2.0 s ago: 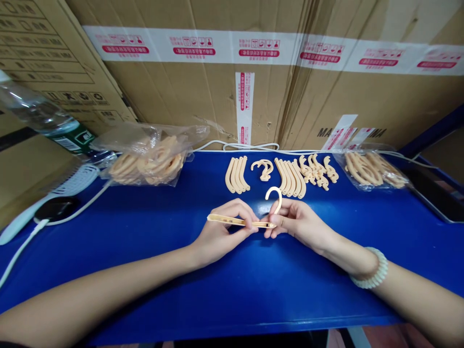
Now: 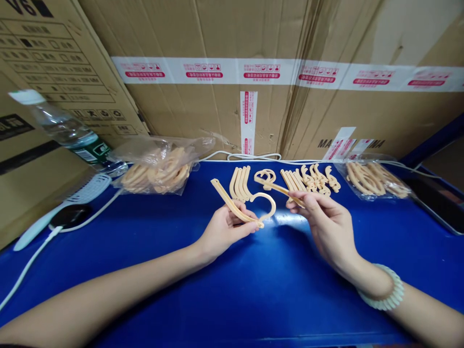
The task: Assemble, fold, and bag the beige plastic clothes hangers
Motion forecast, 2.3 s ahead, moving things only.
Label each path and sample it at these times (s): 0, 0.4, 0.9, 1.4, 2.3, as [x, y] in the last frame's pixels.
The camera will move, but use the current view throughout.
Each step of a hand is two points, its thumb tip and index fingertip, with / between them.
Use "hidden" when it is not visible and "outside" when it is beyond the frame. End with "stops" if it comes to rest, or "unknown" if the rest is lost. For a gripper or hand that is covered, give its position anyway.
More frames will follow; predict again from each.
beige hanger hook: [268, 199] [262, 204] [251, 209] [253, 218] [252, 196]
beige hanger arm: [284, 191] [290, 195] [291, 210] [285, 213] [295, 213]
left hand: [261, 226]/[244, 213] [260, 227]/[242, 212] [261, 234]/[244, 215] [262, 245]/[250, 223] [259, 228]/[244, 216]
right hand: [304, 197]/[296, 195] [279, 218]/[279, 204] [271, 233]/[274, 222] [269, 235]/[269, 226] [282, 225]/[287, 218]

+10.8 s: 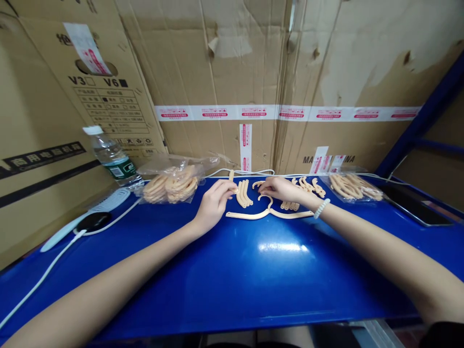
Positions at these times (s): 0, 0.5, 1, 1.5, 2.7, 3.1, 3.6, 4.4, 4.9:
beige hanger arm: [231, 184] [250, 201] [238, 213] [237, 220] [236, 221] [239, 212] [236, 209] [232, 213] [237, 212]
beige hanger hook: [259, 184] [267, 197] [275, 197] [272, 198] [270, 204] [268, 202] [253, 201] [259, 205] [250, 213]
beige hanger arm: [276, 192] [276, 192] [276, 192] [276, 192] [276, 192] [276, 192] [277, 189] [277, 195] [285, 204]
left hand: [232, 190]/[239, 191] [261, 217]/[248, 190] [259, 220]/[251, 220] [261, 222]/[254, 225] [264, 228]/[255, 228] [264, 227]/[255, 216] [264, 223]/[256, 220] [261, 222]/[260, 218] [265, 227]/[254, 218]
right hand: [260, 192]/[260, 192] [270, 206]/[266, 205] [269, 214]/[269, 210] [268, 216]/[269, 217] [259, 222]/[268, 225] [260, 222]/[265, 224] [281, 205]/[278, 202] [286, 193]/[285, 192] [270, 219]/[271, 213]

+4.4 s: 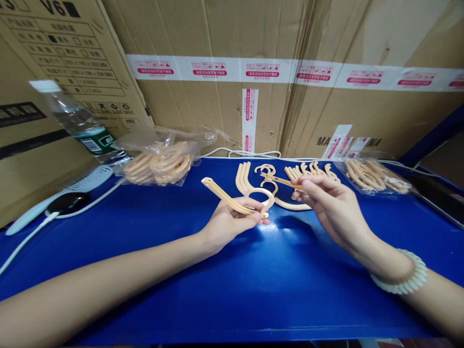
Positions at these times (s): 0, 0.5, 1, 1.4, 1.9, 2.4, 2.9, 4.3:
beige hanger arm: [231, 202] [237, 202] [240, 202] [240, 199] [233, 192] [242, 193] [250, 206] [250, 204]
beige hanger hook: [265, 195] [253, 205] [254, 205] [261, 199] [266, 178] [275, 170] [273, 187] [273, 183]
beige hanger arm: [290, 184] [299, 196] [293, 196] [297, 204] [302, 198] [299, 199] [297, 207] [296, 205]
left hand: [267, 217]/[265, 211] [271, 224]/[258, 211] [270, 229]/[258, 216] [270, 226]/[259, 219] [260, 207]/[253, 203] [239, 192]/[235, 186] [241, 211]/[237, 212] [241, 207]/[246, 203]
right hand: [303, 182]/[301, 181] [278, 215]/[280, 206] [275, 225]/[275, 210] [274, 229]/[278, 218] [284, 208]/[290, 202] [311, 202]/[314, 197] [315, 216]/[318, 212] [313, 211]/[320, 208]

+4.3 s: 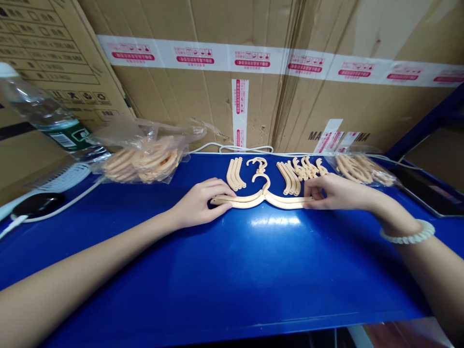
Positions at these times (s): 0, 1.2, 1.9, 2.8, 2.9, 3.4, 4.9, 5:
left hand: [231, 203]/[237, 199] [205, 177]/[218, 176] [215, 190]/[224, 187] [222, 186]/[223, 180] [218, 183]/[218, 181] [217, 184]/[233, 182] [214, 185]/[232, 186] [216, 185]/[232, 186]
right hand: [304, 205]/[310, 202] [305, 176]/[311, 178] [308, 200]/[309, 192] [317, 207]/[317, 198] [319, 206]/[325, 202] [319, 203]/[327, 204] [291, 173]/[288, 171] [284, 171]/[276, 169]

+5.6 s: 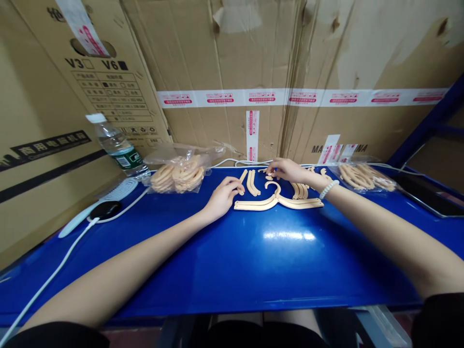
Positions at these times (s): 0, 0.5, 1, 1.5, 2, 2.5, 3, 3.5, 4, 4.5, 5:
beige hanger arm: [241, 179] [258, 185] [263, 197] [252, 209] [254, 210] [252, 210] [258, 199] [263, 198] [260, 197] [259, 196] [254, 197]
beige hanger hook: [269, 173] [283, 182] [295, 181] [286, 190] [285, 190] [288, 192] [286, 196] [282, 196] [276, 194] [275, 193] [267, 198]
beige hanger arm: [296, 189] [296, 189] [296, 189] [296, 189] [296, 189] [296, 189] [296, 189] [296, 189] [290, 181] [296, 180] [299, 174]
left hand: [237, 190]/[244, 193] [256, 192]/[262, 193] [269, 215]/[256, 192] [269, 216]/[263, 218] [269, 218]/[263, 220] [270, 220]/[265, 221] [274, 220]/[265, 208] [280, 223]/[271, 205] [276, 221]/[265, 207] [276, 221]/[265, 207] [274, 218]/[266, 208]
right hand: [271, 175]/[268, 175] [295, 181]/[292, 178] [286, 202]/[286, 193] [279, 208]/[276, 211] [278, 209]/[281, 211] [276, 211]/[281, 212] [274, 216]/[279, 220] [277, 212]/[275, 214] [294, 196]/[290, 197] [307, 169]/[302, 172] [295, 186]/[299, 185]

